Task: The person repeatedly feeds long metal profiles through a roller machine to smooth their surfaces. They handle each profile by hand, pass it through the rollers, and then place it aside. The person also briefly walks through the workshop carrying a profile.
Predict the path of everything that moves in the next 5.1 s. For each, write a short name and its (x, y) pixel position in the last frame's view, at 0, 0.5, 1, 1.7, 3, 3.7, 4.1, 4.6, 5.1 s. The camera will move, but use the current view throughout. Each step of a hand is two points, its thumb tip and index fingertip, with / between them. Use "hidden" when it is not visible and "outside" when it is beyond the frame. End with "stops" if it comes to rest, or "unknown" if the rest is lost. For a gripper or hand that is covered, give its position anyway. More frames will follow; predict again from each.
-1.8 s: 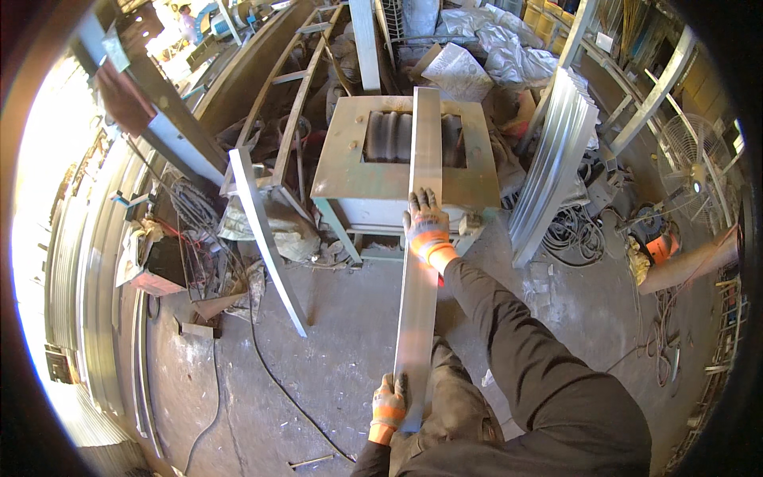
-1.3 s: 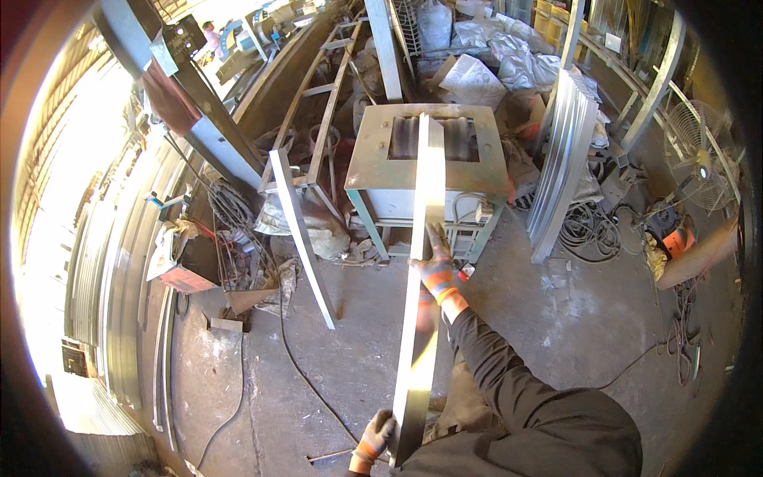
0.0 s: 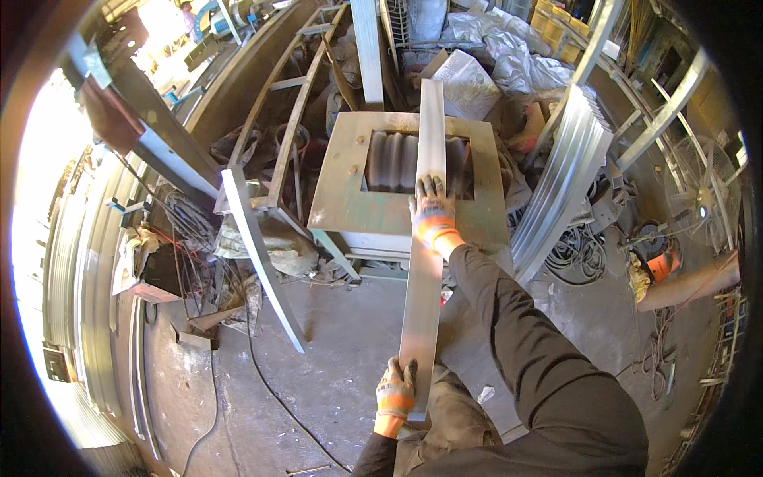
long silver metal profile: (427, 253) (396, 384) (92, 382) (394, 302) (408, 344) (405, 264) (426, 192) (421, 269) (390, 382)
left hand: (412, 363)/(401, 360) outside/(365, 476) outside (371, 438)/(352, 439) (381, 442)/(380, 445) (381, 405)/(369, 406) (428, 266)/(411, 276) (408, 373)/(398, 375) outside
right hand: (413, 200)/(422, 179) (384, 340)/(398, 312) (258, 456)/(254, 405) (395, 255)/(399, 217) (395, 286)/(409, 256) (423, 222)/(432, 199) (405, 124)/(417, 114) (407, 206)/(414, 183) (373, 355)/(392, 326)

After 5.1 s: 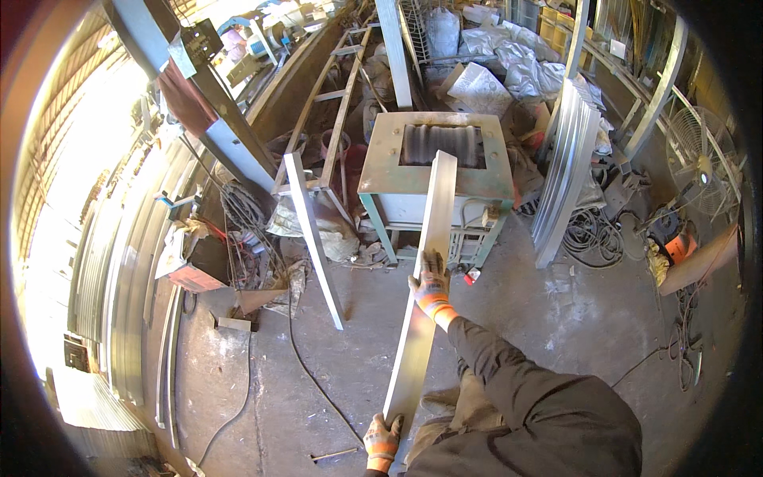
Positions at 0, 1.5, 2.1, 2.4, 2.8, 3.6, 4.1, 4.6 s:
long silver metal profile: (424, 298) (448, 149) (440, 238) (415, 299) (439, 236) (453, 166) (447, 251) (427, 327)
left hand: (402, 417)/(384, 418) (446, 217)/(433, 210) (437, 359)/(419, 353) (405, 423)/(384, 418) (409, 354)/(419, 358) (447, 240)/(457, 241) (426, 348)/(446, 357) (404, 448)/(421, 449)
right hand: (410, 278)/(426, 251) (445, 111)/(451, 98) (435, 202)/(441, 181) (406, 271)/(414, 244) (436, 202)/(440, 175) (441, 125)/(446, 111) (438, 208)/(443, 186) (415, 327)/(426, 310)

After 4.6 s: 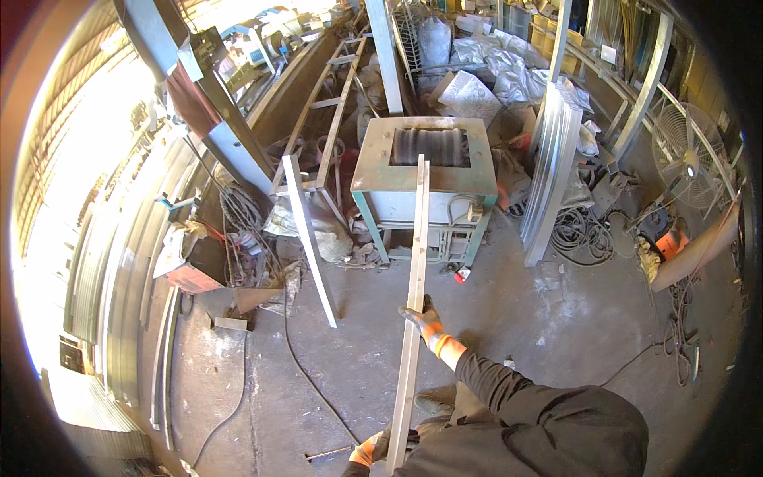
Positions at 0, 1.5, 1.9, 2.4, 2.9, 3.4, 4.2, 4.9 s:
long silver metal profile: (414, 310) (391, 326) (397, 289) (432, 182) (436, 161) (426, 245) (427, 214) (439, 154)
left hand: (394, 430)/(411, 433) (372, 444)/(379, 432) (392, 420)/(386, 420) (435, 254)/(419, 268) (433, 212)/(431, 225) (410, 342)/(406, 350) (421, 323)/(415, 318) (436, 201)/(435, 207)
right hand: (402, 310)/(413, 296) (393, 297)/(404, 284) (406, 274)/(413, 262) (415, 153)/(425, 140) (424, 131)/(429, 121) (413, 218)/(419, 198) (439, 192)/(435, 194) (424, 125)/(430, 116)

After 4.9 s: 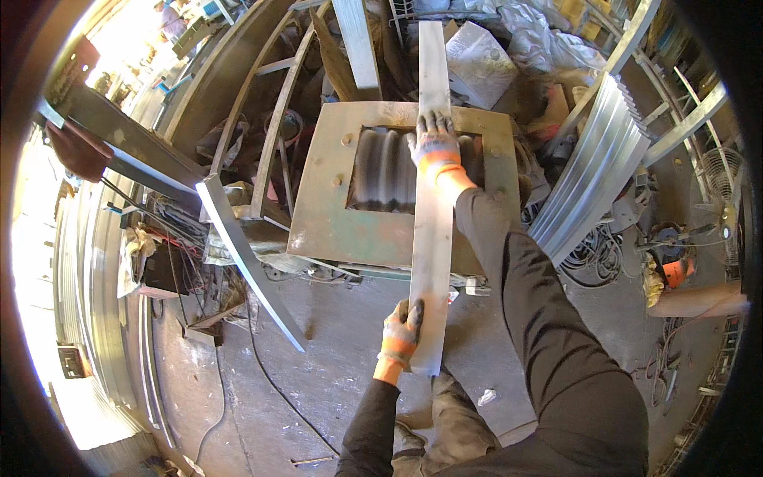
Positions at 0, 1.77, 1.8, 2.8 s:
long silver metal profile: (434, 203) (246, 377) (245, 371) (236, 313)
left hand: (420, 305)/(418, 304) outside/(248, 450) outside/(247, 446) (271, 443)/(250, 418)
right hand: (410, 135)/(423, 115) (261, 437)/(262, 418) (266, 429)/(264, 413) (270, 362)/(268, 348)

